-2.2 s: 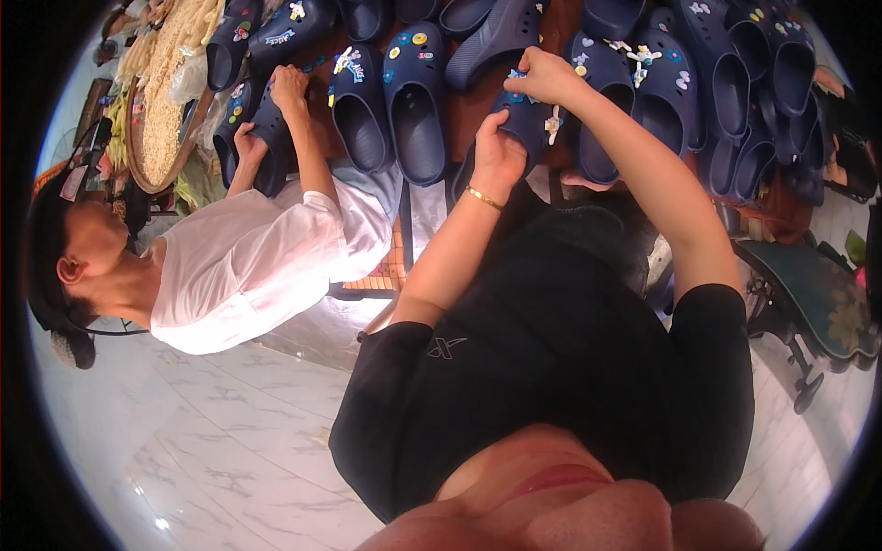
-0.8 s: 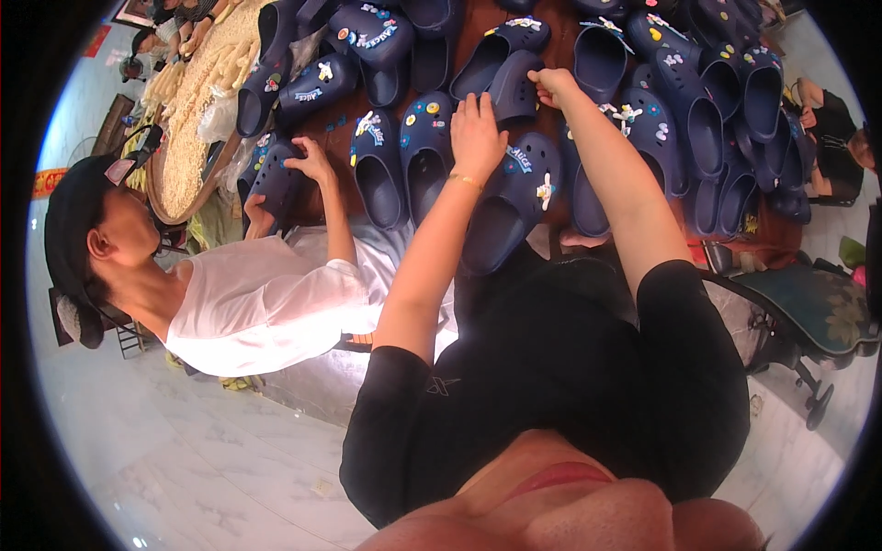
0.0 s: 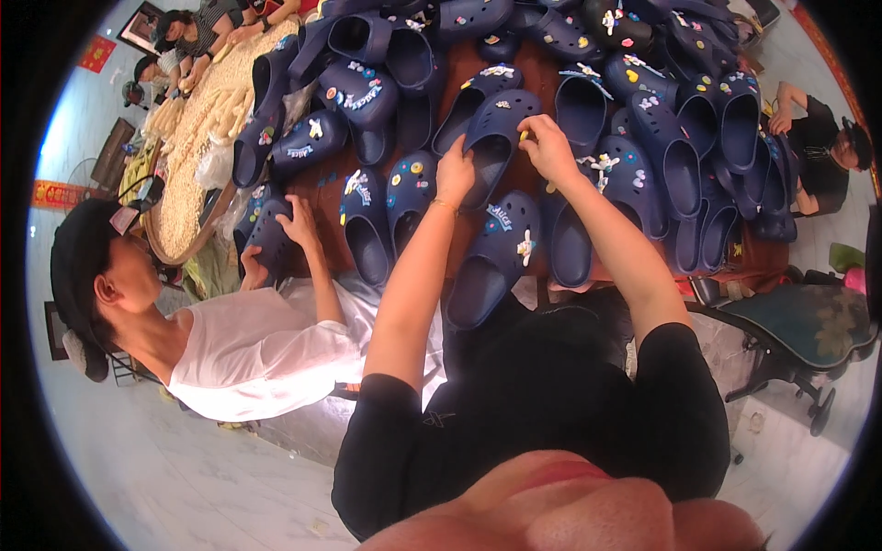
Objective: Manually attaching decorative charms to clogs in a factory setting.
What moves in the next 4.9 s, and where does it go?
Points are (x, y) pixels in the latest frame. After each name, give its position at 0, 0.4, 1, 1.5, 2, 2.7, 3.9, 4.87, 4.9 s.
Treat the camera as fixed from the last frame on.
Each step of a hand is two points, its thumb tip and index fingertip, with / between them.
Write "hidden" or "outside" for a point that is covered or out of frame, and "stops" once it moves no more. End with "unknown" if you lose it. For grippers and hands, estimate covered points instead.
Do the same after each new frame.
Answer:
navy clog with Alice and rabbit charms: (493, 258) (493, 258) (499, 251) (500, 248) (500, 245) (502, 246) (651, 107) hidden hidden
plain navy clog: (496, 138) (492, 94) (522, 115) (522, 115) (522, 115) (522, 115) (522, 115) (522, 115) (526, 105)
small yellow round charm: (524, 135) (540, 145) (525, 203) (528, 209) (524, 207) (523, 207) (676, 42) hidden hidden
left hand: (471, 152)/(463, 138) (480, 103)/(440, 86) (507, 269)/(503, 262) (494, 242)/(515, 227) (497, 247)/(519, 228) (499, 250)/(518, 235) (622, 204)/(619, 167) (503, 290)/(508, 285) (503, 291)/(509, 286)
right hand: (524, 146)/(526, 134) (533, 150)/(540, 147) (526, 208)/(529, 201) (531, 212)/(538, 205) (520, 208)/(529, 215) (526, 210)/(536, 204) (664, 152)/(687, 131) (553, 112)/(564, 98) (556, 105)/(565, 98)

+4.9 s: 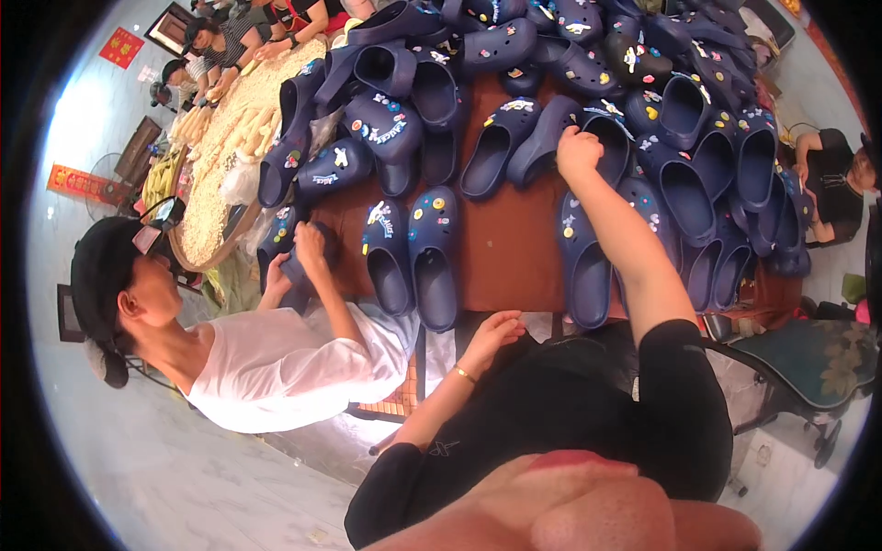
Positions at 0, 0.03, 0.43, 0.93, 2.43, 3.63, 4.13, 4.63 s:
plain navy clog: (543, 138) (538, 137) (533, 104) (702, 78) (676, 114) stops
navy clog with lettering charm: (606, 138) (601, 136) (576, 104) (752, 82) (742, 150) stops
navy clog with Alice and blue flower charms: (386, 141) (386, 141) (386, 141) (386, 141) (371, 129) (481, 282) (497, 279) (495, 269)
left hand: (513, 319)/(518, 314) (513, 321)/(518, 316) (511, 305)/(516, 301) (526, 297)/(529, 291) (382, 141)/(378, 144) (439, 214)/(443, 205) (499, 282)/(492, 266) (535, 291)/(515, 267)
right hand: (564, 144)/(575, 129) (567, 136)/(575, 129) (570, 114)/(575, 111) (730, 78)/(725, 68) (598, 219)/(589, 211) (529, 299)/(511, 259) (533, 271)/(533, 260) (515, 244)/(527, 243)

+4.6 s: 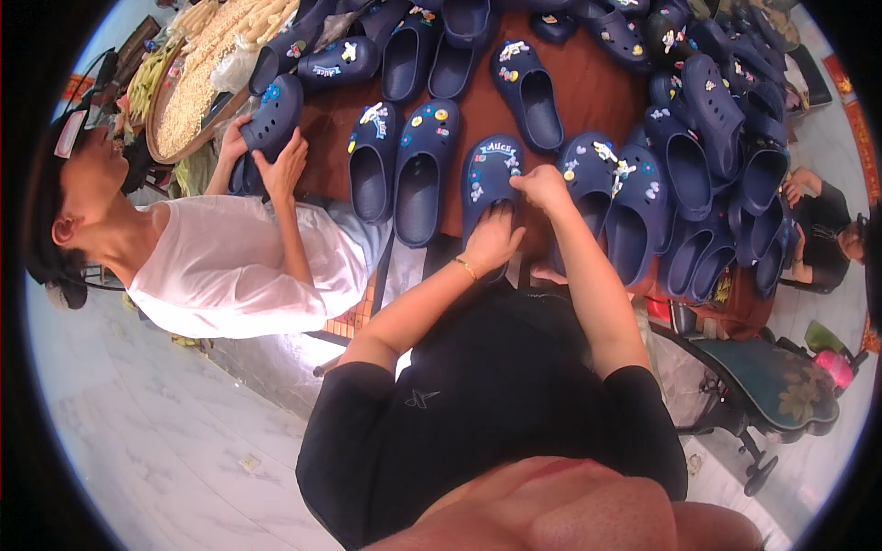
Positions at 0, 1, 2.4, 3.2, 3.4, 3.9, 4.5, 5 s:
navy clog with white rabbit and yellow charms: (528, 94) (528, 94) (535, 78) (491, 163) (491, 185) (481, 199) (481, 199) (479, 192)
navy clog with Alice and blue flower charms: (491, 200) (491, 199) (615, 100) (559, 104) stops
small pale round charm: hidden hidden hidden hidden (520, 200) (500, 202) (498, 204) (501, 192)
left hand: (524, 234)/(510, 204) (522, 237)/(511, 220) (555, 113)/(538, 89) (506, 170)/(506, 176) (498, 198)/(497, 210) (500, 218)/(503, 215) (502, 218)/(501, 223) (502, 192)/(502, 203)
right hand: (515, 182)/(526, 186) (505, 185)/(529, 193) (631, 106)/(635, 124) (509, 225)/(514, 240) (523, 202)/(525, 221) (501, 201)/(508, 221) (497, 203)/(513, 223) (554, 107)/(564, 127)

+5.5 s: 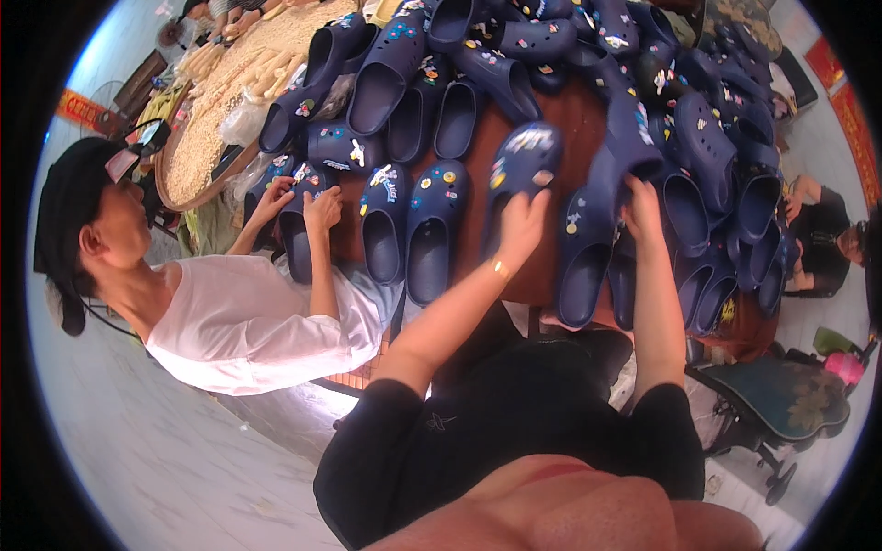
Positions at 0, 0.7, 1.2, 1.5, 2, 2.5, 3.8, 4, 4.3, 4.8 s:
navy clog with white rabbit and yellow charms: (521, 179) (567, 151) stops
navy clog with Alice and blue flower charms: (623, 145) (509, 220) stops
navy clog with rabbit and heart charms: (584, 255) (584, 255) (584, 255) (588, 258) (583, 257) (711, 135) (703, 111) stops
navy clog with bow and flower charms: (637, 262) (637, 262) (637, 262) (638, 267) (633, 251) (622, 204) stops
left hand: (546, 196)/(535, 210) (485, 241)/(482, 215) (429, 537)/outside (504, 502)/(599, 535) (546, 373)/(543, 344) (513, 325)/(518, 324) (433, 381)/(434, 376) (434, 379)/(440, 375) (434, 376)/(439, 370) (438, 375)/(443, 367)
right hand: (629, 174)/(623, 176) (525, 236)/(543, 218) (587, 273)/(594, 263) (589, 275)/(610, 265) (600, 259)/(606, 269) (737, 121)/(745, 127) (642, 331)/(655, 320) (644, 328)/(656, 320) (643, 308)/(659, 315) (645, 304)/(661, 314)

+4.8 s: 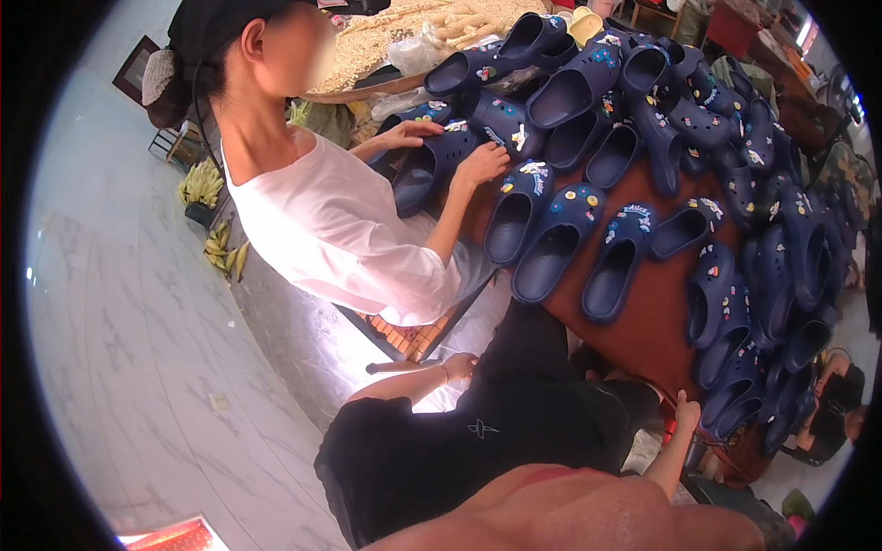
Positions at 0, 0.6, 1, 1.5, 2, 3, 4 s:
left hand: (472, 369)/(480, 364) (479, 371)/(482, 366) (479, 367)/(483, 365) (482, 374)/(484, 371) (480, 378)/(482, 370) (476, 363)/(477, 356) (506, 329)/(499, 326)
right hand: (682, 391)/(688, 407) (684, 397)/(694, 413) (685, 394)/(689, 412) (685, 404)/(687, 422) (685, 395)/(686, 416) (678, 386)/(682, 399) (680, 344)/(681, 353)

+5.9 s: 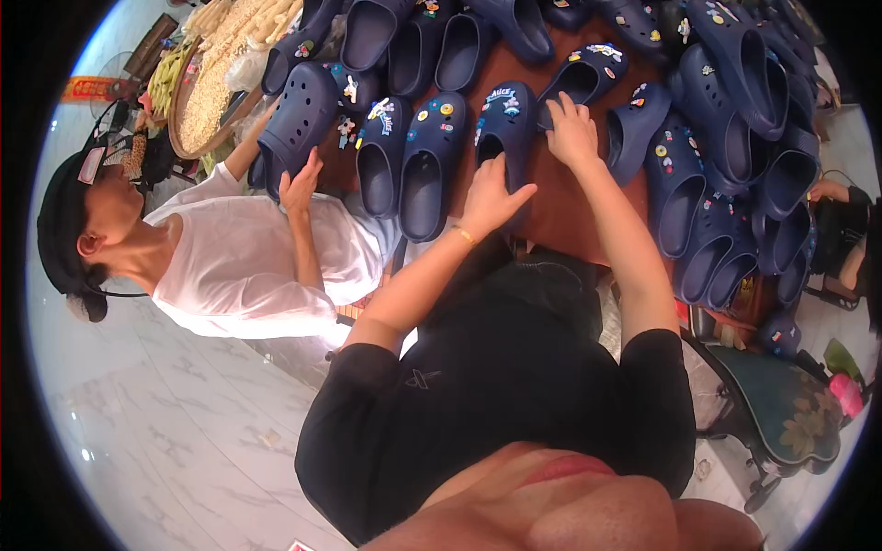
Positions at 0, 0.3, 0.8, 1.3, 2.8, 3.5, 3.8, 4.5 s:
navy clog with white rabbit and yellow charms: (580, 83) (585, 99) (577, 149) (577, 140) stops
left hand: (522, 183)/(503, 159) (513, 185)/(503, 150) (528, 183)/(521, 149) (567, 159)/(621, 128) (672, 420)/(715, 398) (444, 189)/(485, 161) (489, 74)/(501, 61) outside
right hand: (555, 127)/(556, 108) (591, 162)/(586, 150) (592, 196)/(605, 178) (592, 177)/(605, 164) (584, 175)/(598, 161) (589, 173)/(603, 160) (589, 171)/(604, 159) (584, 187)/(597, 172)

